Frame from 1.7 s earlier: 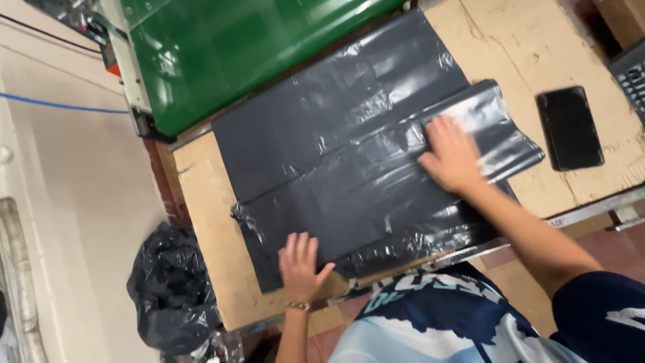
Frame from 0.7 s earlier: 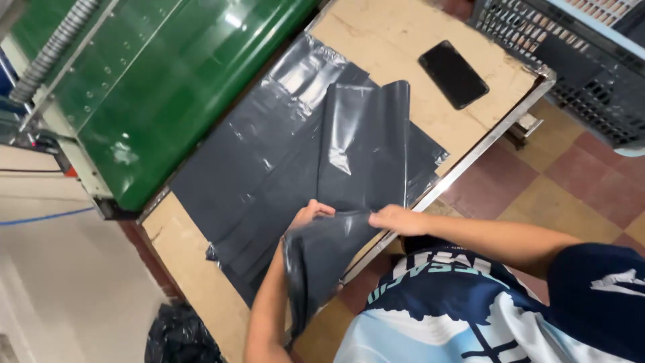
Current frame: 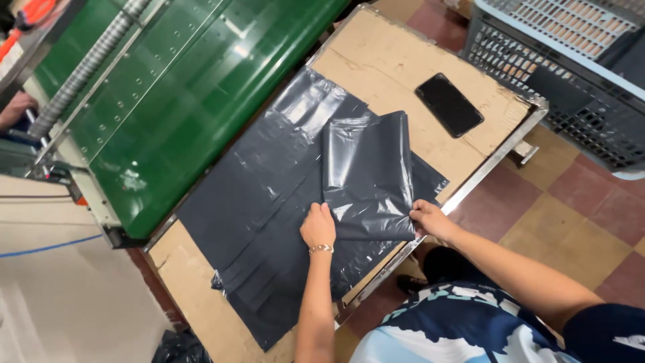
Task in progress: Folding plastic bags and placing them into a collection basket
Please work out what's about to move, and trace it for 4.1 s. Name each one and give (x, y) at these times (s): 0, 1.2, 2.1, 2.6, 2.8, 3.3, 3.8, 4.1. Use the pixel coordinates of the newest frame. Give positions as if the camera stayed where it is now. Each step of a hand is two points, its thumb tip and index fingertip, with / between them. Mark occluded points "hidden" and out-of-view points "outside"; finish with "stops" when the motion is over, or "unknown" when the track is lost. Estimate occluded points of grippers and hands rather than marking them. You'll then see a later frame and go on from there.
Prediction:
black plastic bag bundle: (368, 176) outside hidden hidden hidden hidden hidden hidden
black plastic bag stack: (277, 207) (277, 207) (277, 207) (277, 207) (312, 197) (304, 201) (301, 211) (302, 214)
left hand: (325, 204)/(321, 213) (416, 147)/(406, 138) (371, 250)/(364, 251) (317, 255)/(290, 260) (302, 258)/(291, 257) (296, 309)/(293, 312) (272, 317)/(253, 334) (253, 311)/(231, 318)
right hand: (409, 213)/(409, 213) outside unknown

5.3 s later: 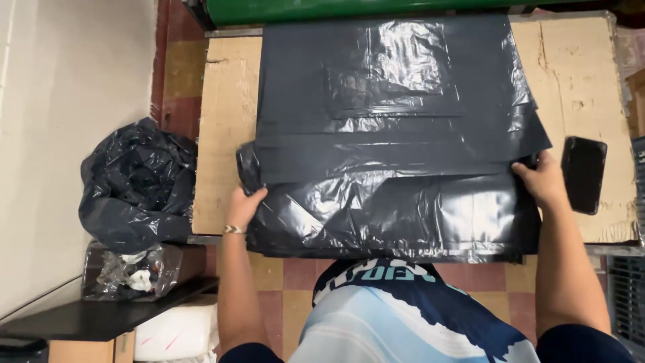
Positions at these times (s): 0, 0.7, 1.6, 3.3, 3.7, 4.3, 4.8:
black plastic bag stack: (393, 141) (392, 157) (388, 152) (381, 113) (391, 114) (383, 151) (376, 149)
left hand: (266, 189)/(262, 189) (274, 243)/(262, 251) (338, 159)/(336, 131) (263, 22)/(252, 26) (301, 59)/(288, 26) (311, 186)/(317, 173) (311, 197)/(316, 196)
right hand: (513, 164)/(522, 151) (522, 226)/(533, 213) (464, 141)/(462, 114) outside/(524, 3) unknown

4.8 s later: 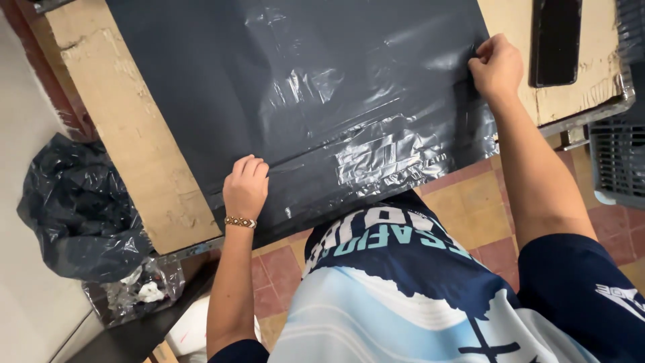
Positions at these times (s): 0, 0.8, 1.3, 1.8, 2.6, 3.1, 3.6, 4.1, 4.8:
black plastic bag stack: (317, 86) (318, 72) (320, 69) (340, 102) (308, 32) (320, 57) (322, 70) (313, 76) (324, 65)
left hand: (262, 174)/(267, 171) (273, 194)/(275, 191) (232, 189)/(216, 200) (178, 207)/(190, 191) (190, 160)/(192, 172) (203, 197)/(191, 196) (212, 213)/(208, 202) (150, 92)/(150, 100) (165, 121)/(163, 118)
right hand: (478, 63)/(480, 56) (463, 71)/(495, 60) (461, 81)/(491, 80) (539, 68)/(533, 73) (469, 39)/(480, 29) (487, 85)/(503, 63) (501, 112)/(492, 90) outside outside

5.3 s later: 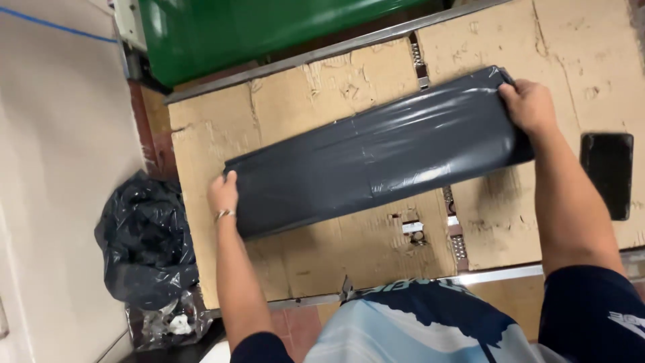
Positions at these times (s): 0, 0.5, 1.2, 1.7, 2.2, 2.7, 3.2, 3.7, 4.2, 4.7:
black plastic bag stack: (373, 156) (373, 162) (373, 157) (382, 182) (425, 155) (429, 157) (644, 234) outside outside outside
left hand: (231, 175)/(229, 192) (351, 162)/(339, 141) (350, 211)/(337, 180) (337, 283)/(327, 278) (356, 181)/(350, 172) (390, 141)/(372, 130) (543, 206)/(566, 200) (639, 183)/outside (436, 211)/(426, 202) (436, 221)/(430, 216)
right hand: (502, 90)/(513, 106) (371, 146)/(368, 126) (365, 182)/(363, 153) (359, 260)/(343, 233) (449, 193)/(425, 195) (457, 211)/(467, 201) outside outside outside outside

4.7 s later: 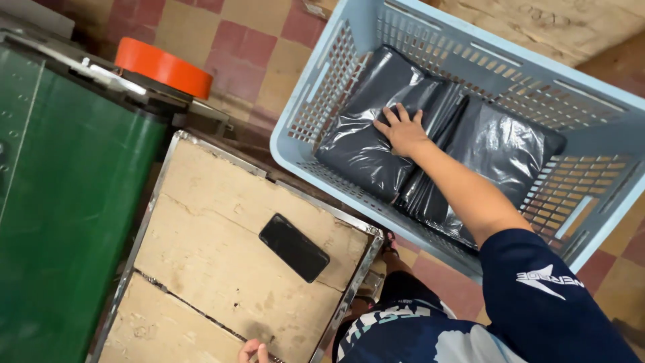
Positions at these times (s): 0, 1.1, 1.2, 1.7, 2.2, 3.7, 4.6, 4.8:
left hand: (263, 342)/(258, 341) outside outside outside outside outside outside outside
right hand: (394, 150)/(373, 119) (232, 342)/(218, 312) (230, 345)/(216, 315) (229, 345)/(214, 311) (232, 338)/(216, 309) (230, 337)/(210, 315) (230, 339)/(212, 313) (226, 344)/(209, 317)

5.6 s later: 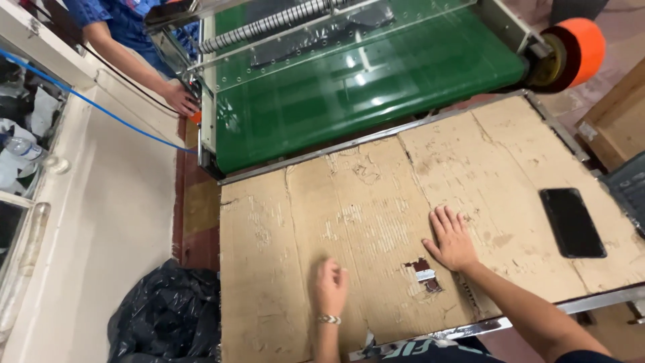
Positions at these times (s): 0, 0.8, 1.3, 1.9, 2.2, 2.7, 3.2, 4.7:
left hand: (341, 271)/(335, 261) (363, 276)/(363, 277) (362, 277)/(363, 278) (362, 277)/(363, 279) (361, 277)/(363, 278) (362, 277)/(362, 279) (361, 277)/(362, 278) (319, 152)/(333, 153)

